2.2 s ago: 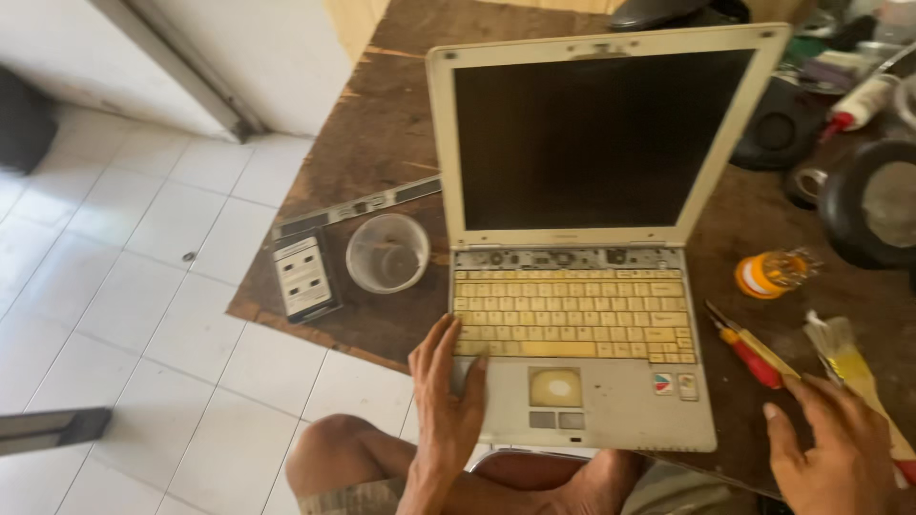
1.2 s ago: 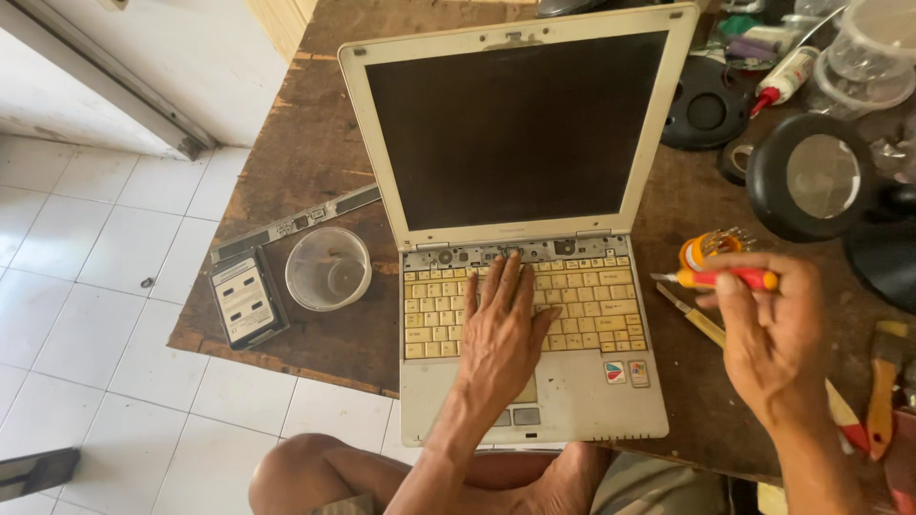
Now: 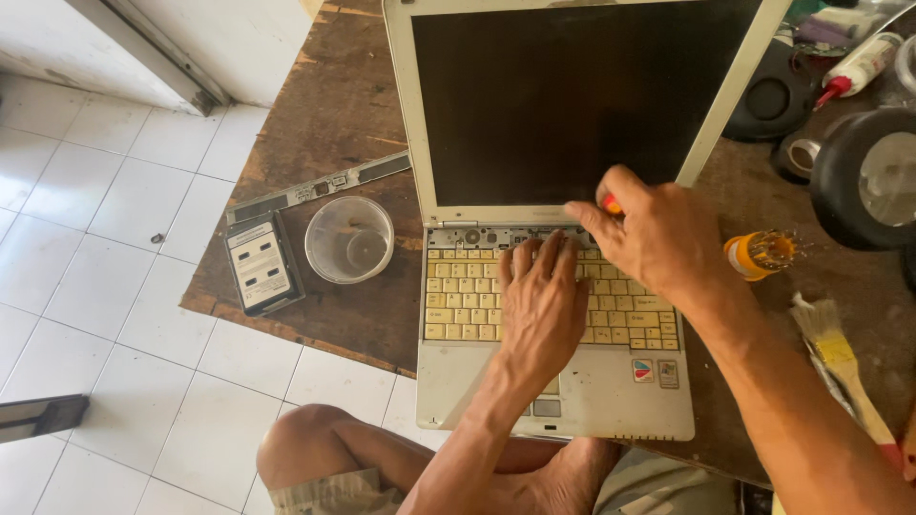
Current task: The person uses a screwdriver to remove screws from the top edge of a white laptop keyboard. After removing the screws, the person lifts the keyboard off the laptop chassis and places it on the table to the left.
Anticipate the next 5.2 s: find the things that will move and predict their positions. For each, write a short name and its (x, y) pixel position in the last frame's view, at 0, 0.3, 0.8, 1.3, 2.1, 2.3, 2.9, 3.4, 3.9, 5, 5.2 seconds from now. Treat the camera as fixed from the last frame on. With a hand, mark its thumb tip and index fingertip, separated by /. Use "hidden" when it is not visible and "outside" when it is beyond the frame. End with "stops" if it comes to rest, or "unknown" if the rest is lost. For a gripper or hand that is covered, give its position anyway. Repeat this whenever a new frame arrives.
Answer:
red and yellow screwdriver: (610, 203) (591, 202) (601, 208) (613, 207) (612, 209) (611, 207) (618, 206) (630, 211) (625, 208) (674, 247) (678, 251)
left hand: (585, 275)/(575, 244) (576, 262)/(578, 256) (575, 260)/(575, 253) (577, 256)/(578, 253) (580, 249)/(578, 245) (579, 248)/(579, 247) (579, 245)/(578, 243) (576, 246)/(578, 244) (572, 248)/(575, 244) (569, 285)/(572, 241) (554, 271)/(572, 239)
right hand: (583, 202)/(607, 199) (575, 212)/(585, 191) (594, 217)/(588, 194) (593, 198)/(610, 203) (590, 205)/(596, 202) (592, 217)/(601, 188) (608, 215)/(610, 192) (615, 214)/(619, 202) (607, 215)/(611, 194) (658, 246)/(664, 238) (660, 249)/(663, 243)

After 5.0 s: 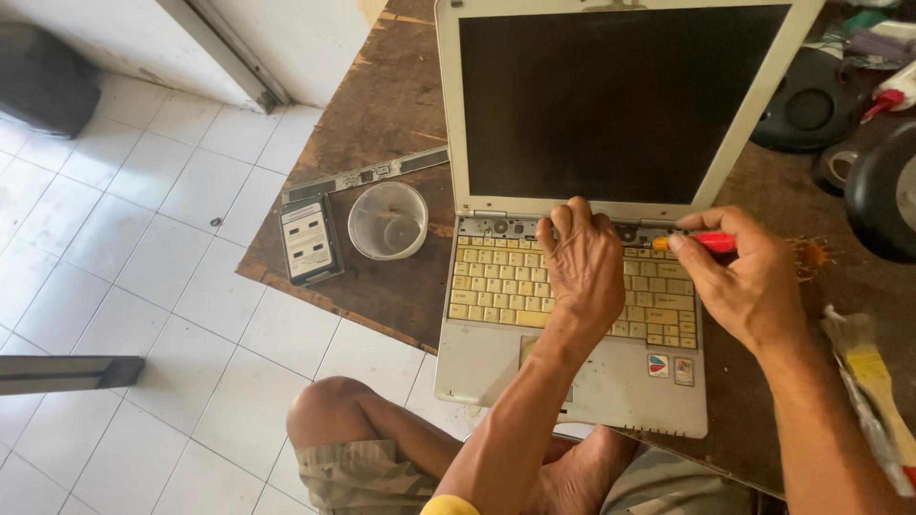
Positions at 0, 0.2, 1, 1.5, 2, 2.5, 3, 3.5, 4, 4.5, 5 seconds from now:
red and yellow screwdriver: (694, 243) (698, 248) (679, 230) (739, 213) (728, 224) (714, 206) (710, 203) (710, 200) (711, 204) (710, 207) (722, 206)
left hand: (591, 280)/(596, 237) (577, 265)/(596, 235) (366, 226)/(367, 228) (371, 229)/(367, 213) (613, 263)/(620, 240) (647, 269)/(653, 253) (645, 276)/(655, 254) stops
right hand: (677, 241)/(684, 234) (679, 243)/(683, 238) (665, 231)/(669, 231) (724, 216)/(738, 207) (712, 225)/(720, 221) (693, 200)/(712, 205) (689, 197)/(705, 197) (682, 197)/(706, 183) (691, 210)/(699, 194) (696, 223)/(701, 190) (689, 201)/(718, 193)

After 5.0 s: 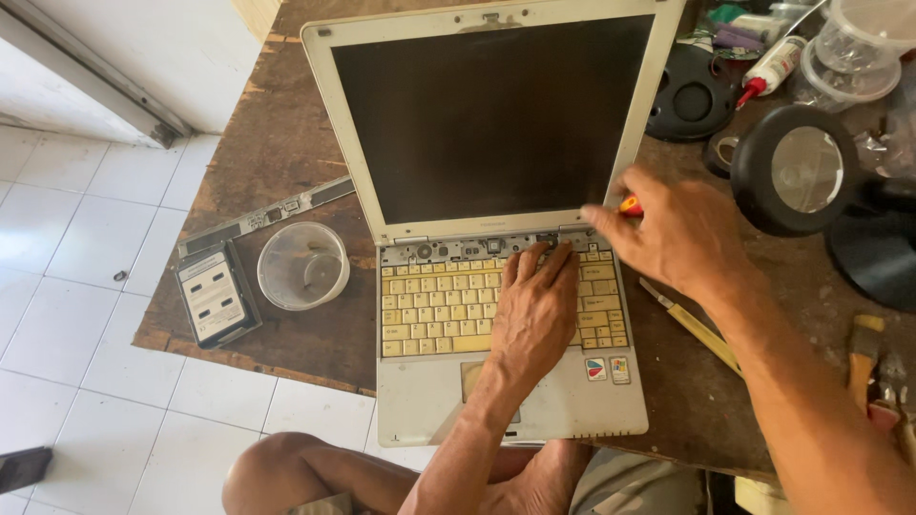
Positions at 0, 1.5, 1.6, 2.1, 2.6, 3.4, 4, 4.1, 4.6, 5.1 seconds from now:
red and yellow screwdriver: (627, 207) (631, 208) (630, 209) (630, 207) (630, 222) (661, 214) (648, 217) (648, 213) (640, 209) (636, 223)
left hand: (567, 282)/(576, 260) (566, 280)/(576, 260) (568, 280)/(577, 259) (567, 281)/(575, 259) (577, 269)/(559, 230) (301, 267)/(297, 261) (445, 277)/(432, 248) (469, 277)/(453, 247) (473, 280)/(461, 257) (471, 282)/(461, 255)
right hand: (597, 206)/(623, 194) (616, 219)/(625, 187) (614, 219)/(623, 189) (616, 219)/(621, 190) (612, 229)/(620, 203) (644, 212)/(659, 207) (632, 214)/(649, 212) (632, 209)/(651, 210) (620, 213)/(647, 215) (630, 233)/(622, 227)

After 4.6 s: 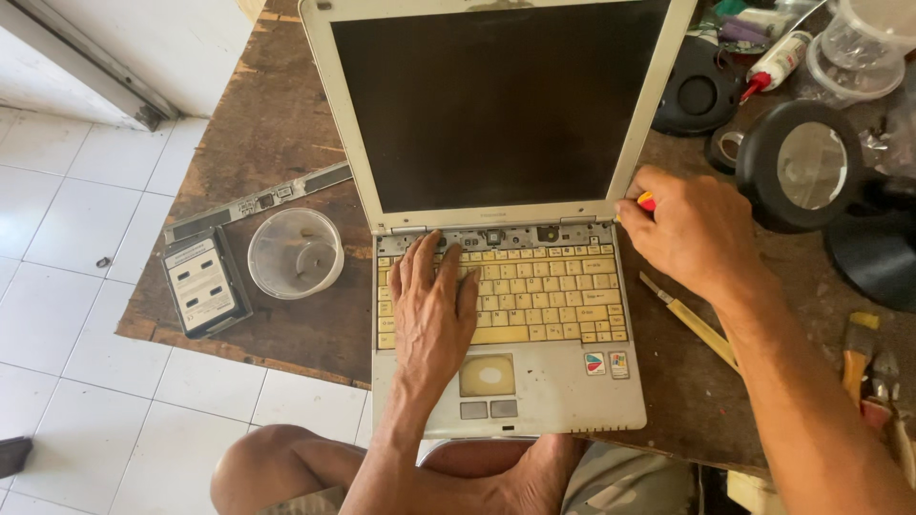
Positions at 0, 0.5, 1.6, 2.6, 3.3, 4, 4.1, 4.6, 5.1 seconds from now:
left hand: (473, 273)/(461, 249) (471, 275)/(461, 248) (473, 272)/(460, 247) (471, 273)/(460, 247) (587, 271)/(587, 244) stops
right hand: (623, 207)/(651, 210) (633, 228)/(625, 221) (623, 207)/(624, 187) (597, 197)/(653, 229) (613, 215)/(625, 175) (643, 216)/(635, 191) (606, 203)/(639, 189) (616, 204)/(638, 189) (641, 215)/(641, 183)

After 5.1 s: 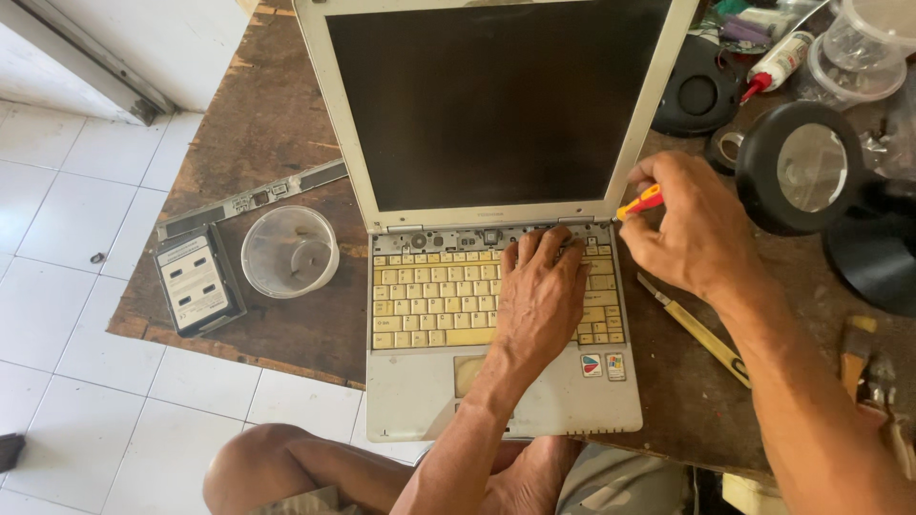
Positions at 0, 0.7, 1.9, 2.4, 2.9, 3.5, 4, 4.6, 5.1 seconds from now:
red and yellow screwdriver: (641, 202) (656, 201) (648, 224) (614, 244) (538, 219) (503, 225) (527, 230) (575, 246) (587, 247)
left hand: (584, 266)/(582, 247) (583, 268)/(581, 247) (596, 259)/(579, 239) (338, 276)/(358, 242) (326, 257)/(318, 228) (447, 264)/(450, 252) (468, 250)/(469, 248) (464, 263)/(475, 253) (443, 234)/(443, 242)
right hand: (639, 216)/(639, 184) (644, 208)/(646, 183) (627, 230)/(633, 199) (600, 248)/(607, 220) (524, 227)/(547, 212) (498, 232)/(499, 218) (522, 227)/(522, 221) (561, 250)/(570, 243) (573, 253)/(580, 241)

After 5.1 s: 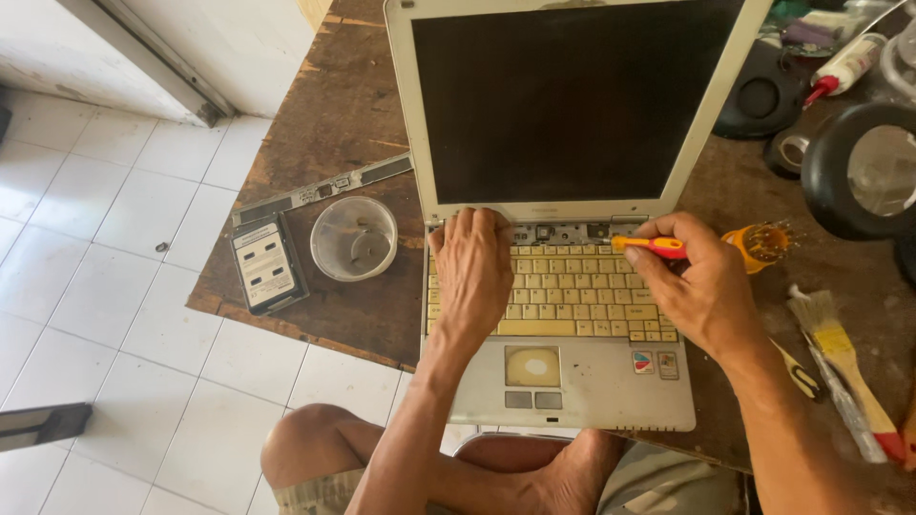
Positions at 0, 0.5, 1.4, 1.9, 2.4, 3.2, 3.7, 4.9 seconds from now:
red and yellow screwdriver: (650, 246) (588, 243) (622, 248) (629, 249) (609, 257) (548, 292) stops
left hand: (501, 230)/(501, 237) (524, 269)/(520, 262) (539, 237)/(537, 245) (501, 228)/(498, 235) (480, 241)/(464, 232) (475, 268)/(463, 253) (474, 265)/(457, 249) (337, 239)/(322, 224)
right hand: (633, 253)/(639, 241) (580, 251)/(582, 241) (610, 250)/(615, 239) (617, 252)/(623, 242) (592, 259)/(600, 249) (537, 241)/(561, 232) (557, 226)/(563, 232) (549, 302)/(565, 281)

